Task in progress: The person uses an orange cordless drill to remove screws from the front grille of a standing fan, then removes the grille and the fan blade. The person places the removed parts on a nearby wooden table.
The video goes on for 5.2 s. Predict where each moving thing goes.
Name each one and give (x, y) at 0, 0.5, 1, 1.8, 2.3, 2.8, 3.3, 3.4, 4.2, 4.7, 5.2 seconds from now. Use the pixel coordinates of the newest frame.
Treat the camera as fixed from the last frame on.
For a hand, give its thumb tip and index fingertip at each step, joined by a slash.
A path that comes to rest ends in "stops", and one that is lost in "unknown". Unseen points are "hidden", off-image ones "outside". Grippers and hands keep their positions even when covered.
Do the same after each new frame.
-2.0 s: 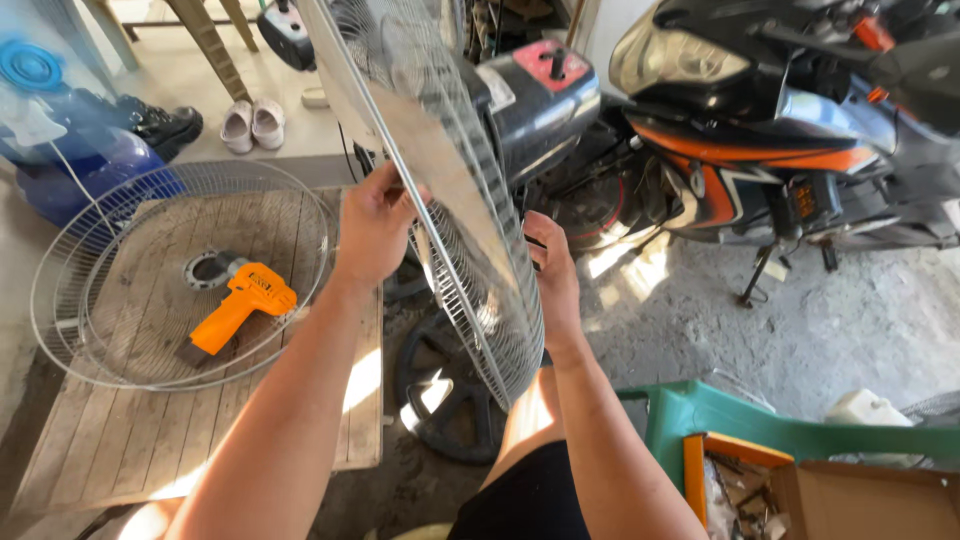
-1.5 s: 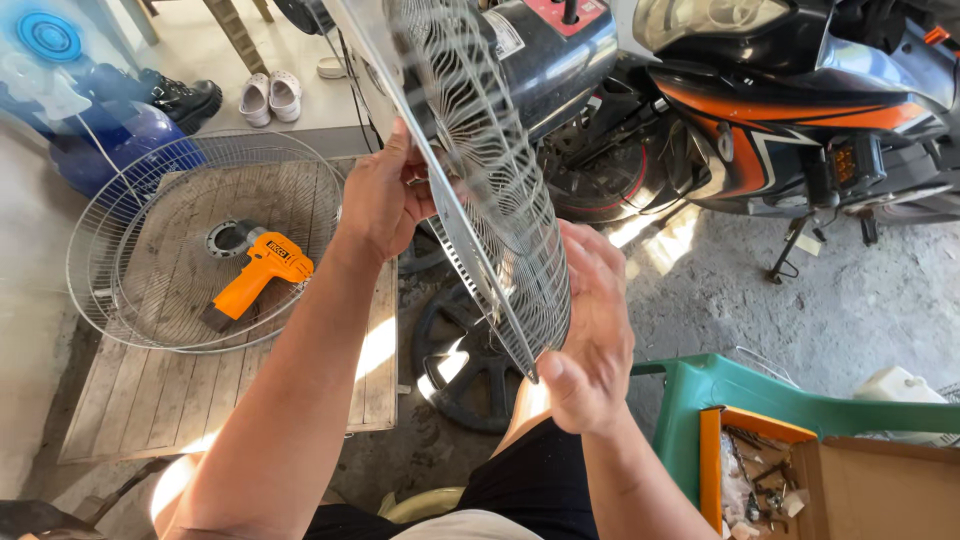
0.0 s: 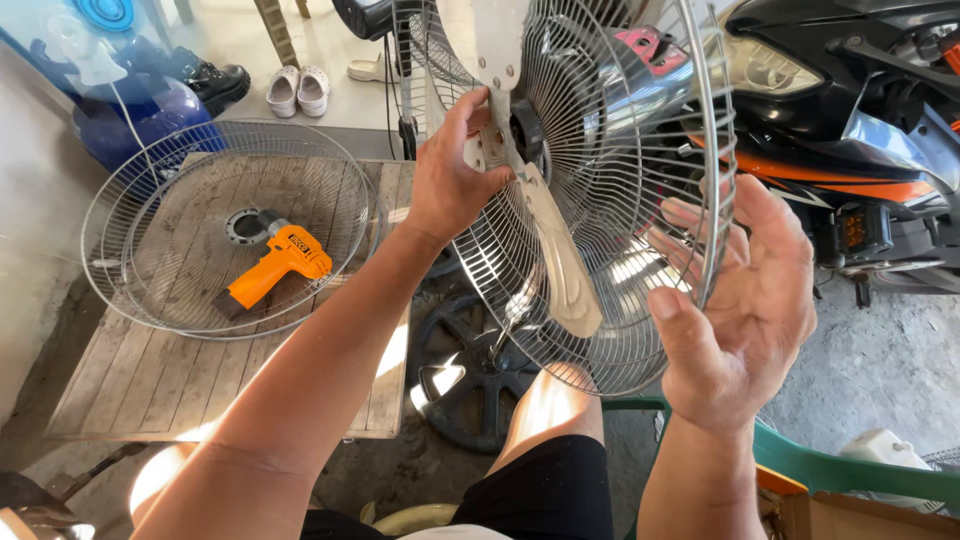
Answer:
orange cordless drill: (283, 256) (283, 256) (283, 256) (270, 206) (507, 335) (581, 322) (586, 317) (578, 316) (577, 291) (569, 282) (593, 248)
standing fan with rear wire grille: (570, 143) (573, 149) (572, 122) (539, 159) (539, 159) (563, 153) (571, 163) (566, 162) (561, 149) stops
three-wing metal fan blade: (507, 135) (499, 135) (496, 140) (496, 140) (496, 140) (515, 129) (517, 140) (512, 140) (499, 132) (497, 129) (509, 112)
left hand: (512, 172)/(481, 89) (523, 185)/(491, 121) (475, 217)/(445, 146) (272, 270)/(253, 254) (444, 445)/(459, 375) (519, 183)/(499, 105) (518, 167)/(493, 121) (515, 166)/(492, 120) (506, 163)/(486, 127) (502, 163)/(482, 127) (506, 155)/(474, 92)
right hand: (662, 292)/(748, 196) (717, 230)/(820, 166) (691, 263)/(767, 237) (427, 325)/(429, 288) (476, 355)/(483, 319) (553, 341)/(567, 300) (552, 335)/(563, 293) (547, 334)/(560, 294) (541, 310)/(556, 270) (535, 305)/(554, 262) (553, 272)/(559, 241)

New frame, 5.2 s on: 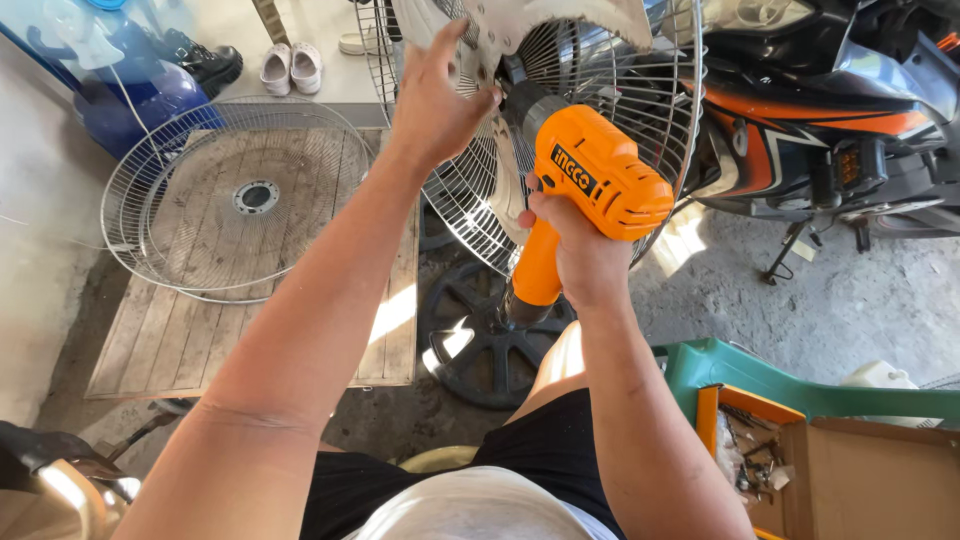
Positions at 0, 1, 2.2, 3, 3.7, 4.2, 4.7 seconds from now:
orange cordless drill: (582, 177) (590, 171) (586, 152) (594, 157) (603, 156) (610, 177) (603, 209)
three-wing metal fan blade: (492, 52) (489, 71) (481, 69) (486, 68) (489, 66) (477, 74) (492, 79)
left hand: (492, 97)/(456, 32) (491, 112)/(482, 34) (491, 116)/(466, 34) (498, 122)/(473, 42) (499, 117)/(476, 39) (490, 116)/(472, 60) (498, 111)/(482, 57)
right hand: (543, 201)/(548, 170) (551, 199)/(562, 155) (553, 198)/(559, 147) (555, 187)/(566, 161) (557, 189)/(567, 164) (555, 204)/(566, 174) (554, 223)/(569, 190)

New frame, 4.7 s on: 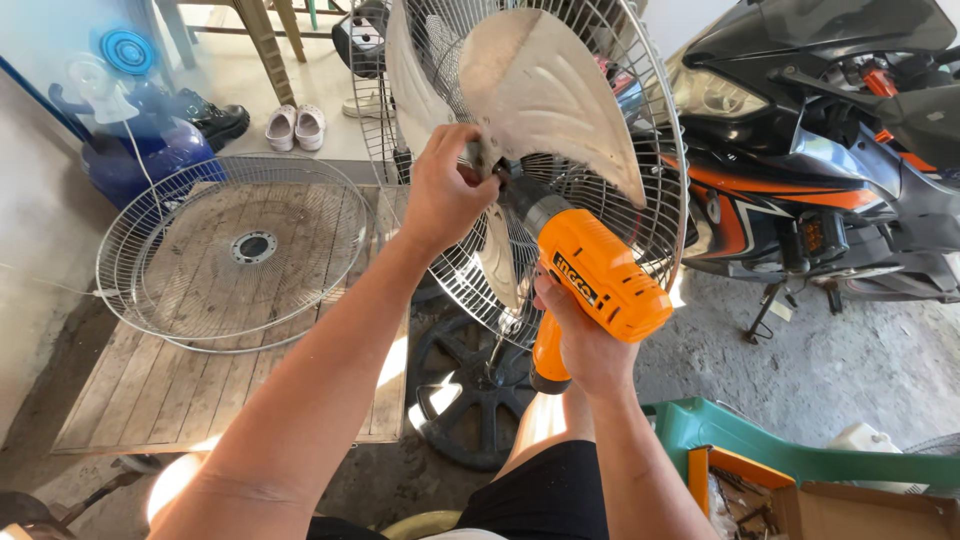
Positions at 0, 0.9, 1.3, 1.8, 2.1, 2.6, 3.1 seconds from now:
orange cordless drill: (588, 278) (467, 397) (351, 367) (326, 341) (284, 347) (299, 339) (299, 339)
three-wing metal fan blade: (487, 150) (459, 131) (459, 131) (459, 131) (459, 131) (474, 141) (464, 145)
left hand: (492, 177)/(478, 131) (416, 195)/(412, 148) (302, 281)/(307, 268) (336, 320)/(319, 291) (360, 307)/(351, 282) (469, 174)/(468, 157) (462, 167)/(473, 173)
right hand: (543, 282)/(557, 251) (447, 409)/(493, 360) (364, 386)/(354, 336) (346, 347)/(320, 308) (336, 352)/(329, 323) (468, 240)/(475, 214) (485, 205)/(510, 153)

